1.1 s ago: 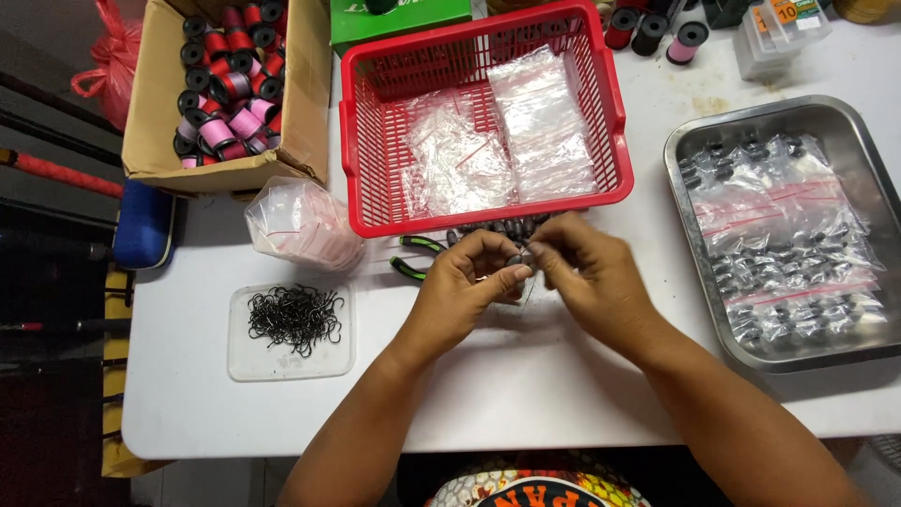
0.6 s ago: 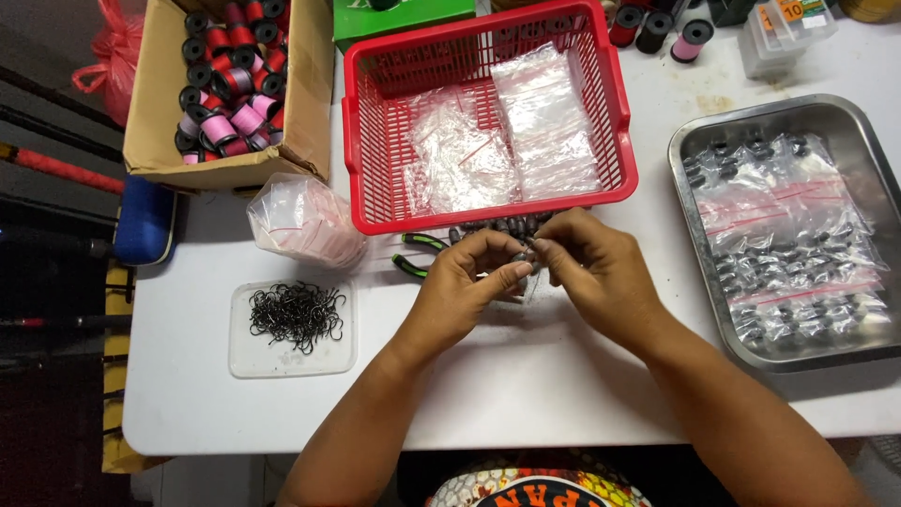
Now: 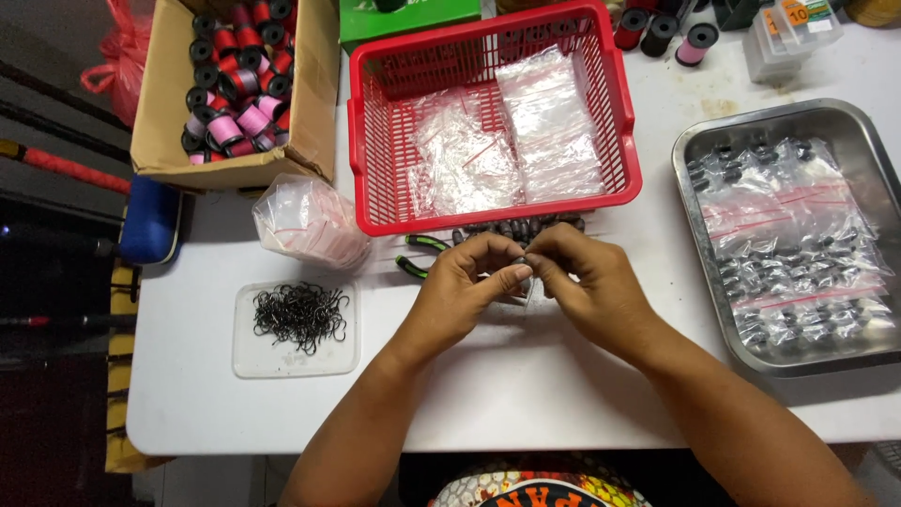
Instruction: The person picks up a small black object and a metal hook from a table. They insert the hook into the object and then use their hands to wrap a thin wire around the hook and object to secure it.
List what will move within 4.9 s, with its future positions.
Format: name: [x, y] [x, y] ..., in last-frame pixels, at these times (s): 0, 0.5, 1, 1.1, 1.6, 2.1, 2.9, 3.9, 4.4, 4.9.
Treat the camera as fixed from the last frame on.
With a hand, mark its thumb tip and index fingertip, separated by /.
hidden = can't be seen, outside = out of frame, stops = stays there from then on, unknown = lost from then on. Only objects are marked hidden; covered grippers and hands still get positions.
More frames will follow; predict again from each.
thin metal wire: [531, 286] [537, 287] [545, 282] [541, 282] [533, 290] [540, 281] [528, 295] [526, 294] [535, 289] [551, 267]
right hand: [532, 253]/[525, 252] [534, 255]/[527, 252] [552, 241]/[540, 238] [550, 247]/[538, 243] [533, 254]/[525, 254] [552, 243]/[542, 242] [534, 262]/[523, 259] [536, 258]/[522, 254] [537, 256]/[523, 250] [584, 223]/[571, 218]

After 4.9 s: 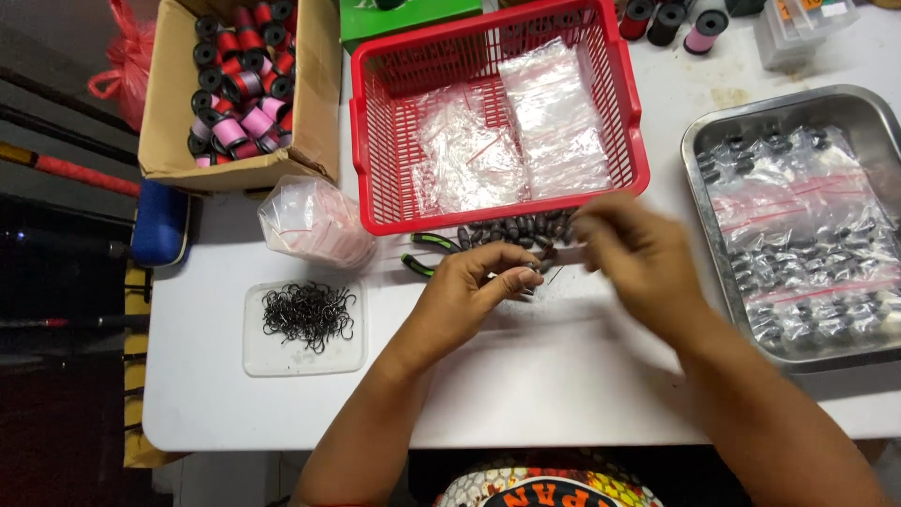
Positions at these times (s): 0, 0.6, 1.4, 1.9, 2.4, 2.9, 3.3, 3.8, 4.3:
small black oval sinker: [541, 266] [525, 249] [493, 246] [452, 225] [457, 219] [485, 229] [503, 243] [523, 256] [547, 249]
thin metal wire: [558, 268] [612, 228] [644, 215] hidden hidden hidden hidden hidden hidden
left hand: [532, 270]/[539, 260] [524, 262]/[525, 237] [504, 251]/[486, 241] [459, 235]/[449, 218] [461, 231]/[451, 209] [480, 239]/[488, 215] [499, 251]/[499, 238] [531, 262]/[526, 252] [465, 261]/[477, 259]
right hand: [591, 222]/[577, 217] [656, 192]/[660, 195] [674, 170]/[672, 163] [617, 165]/[619, 165] [618, 185]/[613, 171] [660, 183]/[650, 161] [558, 242]/[555, 214] [532, 260]/[521, 256] [554, 252]/[545, 241]

